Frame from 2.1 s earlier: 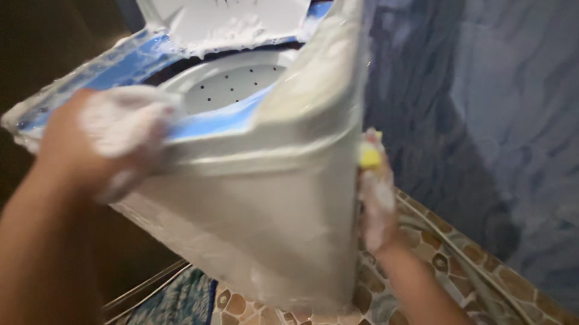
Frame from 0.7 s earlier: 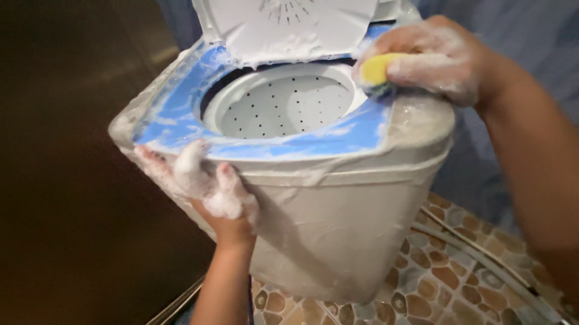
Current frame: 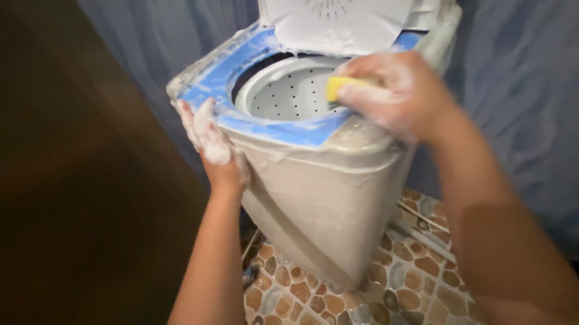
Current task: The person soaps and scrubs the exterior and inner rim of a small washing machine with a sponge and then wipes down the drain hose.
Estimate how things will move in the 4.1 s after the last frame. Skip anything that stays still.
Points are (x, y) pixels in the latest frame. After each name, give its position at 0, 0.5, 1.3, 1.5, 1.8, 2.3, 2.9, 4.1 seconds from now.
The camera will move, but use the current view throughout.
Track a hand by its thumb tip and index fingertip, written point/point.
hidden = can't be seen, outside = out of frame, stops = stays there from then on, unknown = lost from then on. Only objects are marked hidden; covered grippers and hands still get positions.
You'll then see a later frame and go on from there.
yellow sponge: (340, 89) (333, 102) (427, 103) (427, 101) (368, 189) (393, 147) (347, 152) (339, 220)
small white and blue washing machine: (312, 153) (306, 161) (331, 160) (336, 162) (354, 156) (342, 150) (353, 118) (349, 131)
left hand: (210, 126)/(210, 102) (324, 127)/(315, 139) (377, 161)/(344, 128) (372, 175)/(356, 131) (383, 159)/(355, 130) (388, 158)/(378, 117) (312, 153)/(334, 101) (333, 148)/(334, 100)
right hand: (341, 96)/(336, 84) (332, 106)/(331, 92) (440, 110)/(432, 85) (438, 109)/(433, 79) (356, 198)/(378, 169) (389, 147)/(410, 121) (325, 160)/(374, 127) (335, 225)/(348, 206)

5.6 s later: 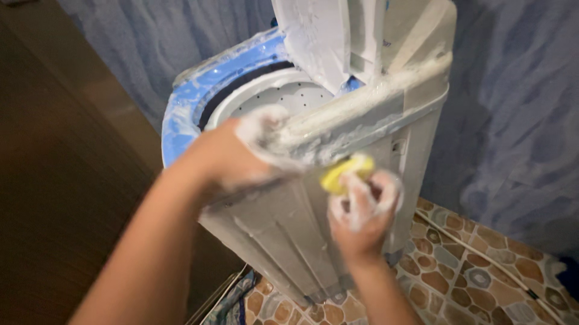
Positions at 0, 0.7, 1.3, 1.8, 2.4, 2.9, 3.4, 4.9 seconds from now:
yellow sponge: (346, 173) (382, 151) (356, 174) (343, 180) (387, 144) (470, 123) (406, 135) (390, 198)
small white and blue washing machine: (317, 158) (322, 154) (318, 147) (322, 158) (317, 170) stops
left hand: (309, 174)/(299, 131) (370, 148)/(356, 107) (346, 171)/(355, 114) (332, 157)/(348, 101) (364, 139)/(356, 89) (326, 88)/(328, 95) stops
right hand: (346, 190)/(349, 177) (374, 171)/(384, 149) (353, 191)/(355, 170) (343, 200)/(347, 179) (374, 171)/(391, 151) (431, 150)/(465, 126) (390, 148)/(409, 124) (385, 208)/(392, 200)

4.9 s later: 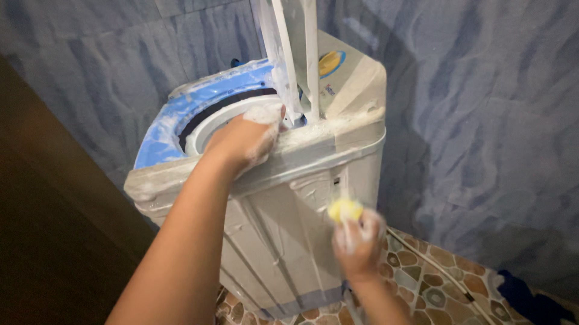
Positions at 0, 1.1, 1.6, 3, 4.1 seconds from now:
yellow sponge: (345, 210) (350, 204) (343, 198) (371, 160) (381, 234)
left hand: (281, 118)/(284, 126) (283, 121)/(284, 120) (291, 119)/(288, 123) (295, 111)/(288, 118) (291, 118)/(293, 113)
right hand: (341, 220)/(346, 213) (337, 214)/(346, 205) (334, 212)/(338, 203) (354, 187)/(372, 162) (365, 247)/(372, 246)

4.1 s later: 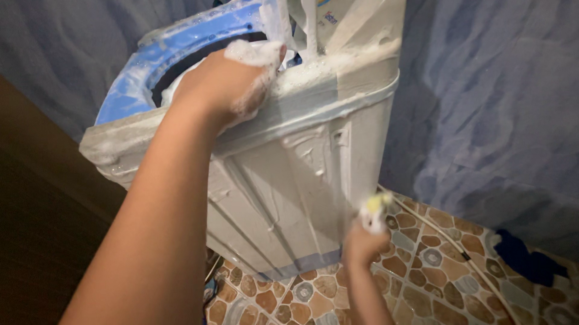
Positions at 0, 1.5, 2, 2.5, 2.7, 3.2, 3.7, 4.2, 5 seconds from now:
yellow sponge: (377, 203) (378, 197) (402, 150) (342, 247) (343, 245) (351, 214) (325, 136) (317, 234) (319, 219)
left hand: (273, 62)/(276, 58) (268, 63)/(278, 50) (279, 55)/(277, 52) (264, 62)/(272, 48) (262, 64)/(273, 50) (277, 46)/(270, 42) (267, 62)/(269, 54) (263, 53)/(267, 45) (259, 71)/(268, 56)
right hand: (360, 217)/(367, 216) (369, 195)/(377, 187) (393, 144)/(393, 134) (354, 238)/(348, 237) (352, 238)/(347, 237) (347, 218)/(354, 213) (308, 154)/(318, 153) (313, 251)/(319, 236) (307, 231)/(319, 220)

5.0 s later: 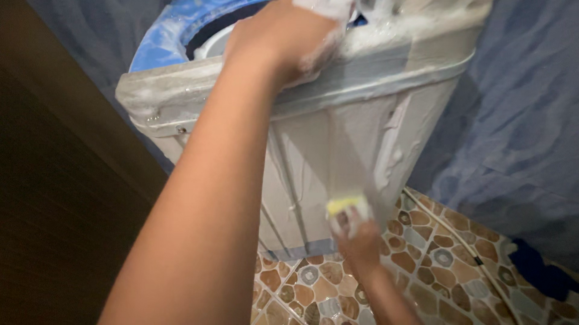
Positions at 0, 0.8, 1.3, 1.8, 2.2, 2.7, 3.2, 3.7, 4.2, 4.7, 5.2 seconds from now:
yellow sponge: (346, 207) (344, 219) (354, 107) (352, 116) (332, 120) (312, 128) (304, 166) (311, 156) (315, 197) (320, 206) (321, 169)
left hand: (327, 34)/(332, 20) (311, 30)/(314, 15) (318, 86)/(306, 40) (293, 136)/(310, 101) (306, 151)/(310, 120) (325, 179)/(321, 146) (315, 190)/(314, 170) (326, 184)/(319, 162) (326, 234)/(326, 227) (325, 220)/(326, 204) (331, 187)/(330, 175)
right hand: (333, 218)/(346, 208) (333, 229)/(344, 223) (327, 131)/(333, 123) (332, 134)/(335, 127) (313, 153)/(315, 141) (324, 153)/(330, 140) (324, 181)/(321, 171) (332, 184)/(331, 169) (351, 210)/(351, 205) (350, 218)/(354, 211) (361, 219)/(359, 212)

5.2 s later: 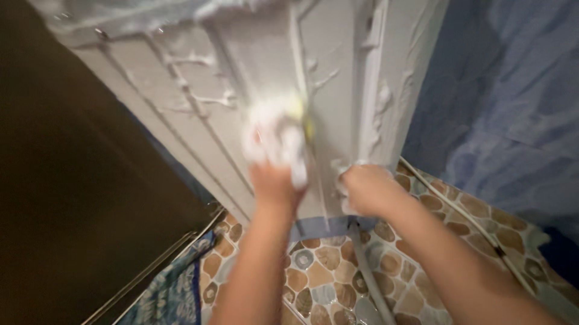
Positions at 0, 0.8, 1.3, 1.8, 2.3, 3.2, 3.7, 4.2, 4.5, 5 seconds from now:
yellow sponge: (288, 119) (322, 226) (315, 181) (283, 74) (282, 153) (205, 50) (223, 119) (242, 157) (182, 18) (272, 198)
left hand: (301, 145)/(298, 127) (327, 227)/(321, 219) (316, 173)/(304, 172) (304, 104)/(297, 87) (303, 169)/(299, 150) (234, 90)/(211, 30) (243, 145)/(239, 109) (256, 181)/(254, 146) (206, 75)/(208, 24) (271, 238)/(273, 234)
right hand: (349, 201)/(348, 193) (354, 201)/(354, 198) (356, 202)/(352, 197) (354, 202)/(350, 198) (354, 205)/(352, 200) (291, 192)/(292, 172) (283, 189)/(280, 160) (286, 191)/(276, 173) (294, 183)/(286, 158) (302, 184)/(295, 176)

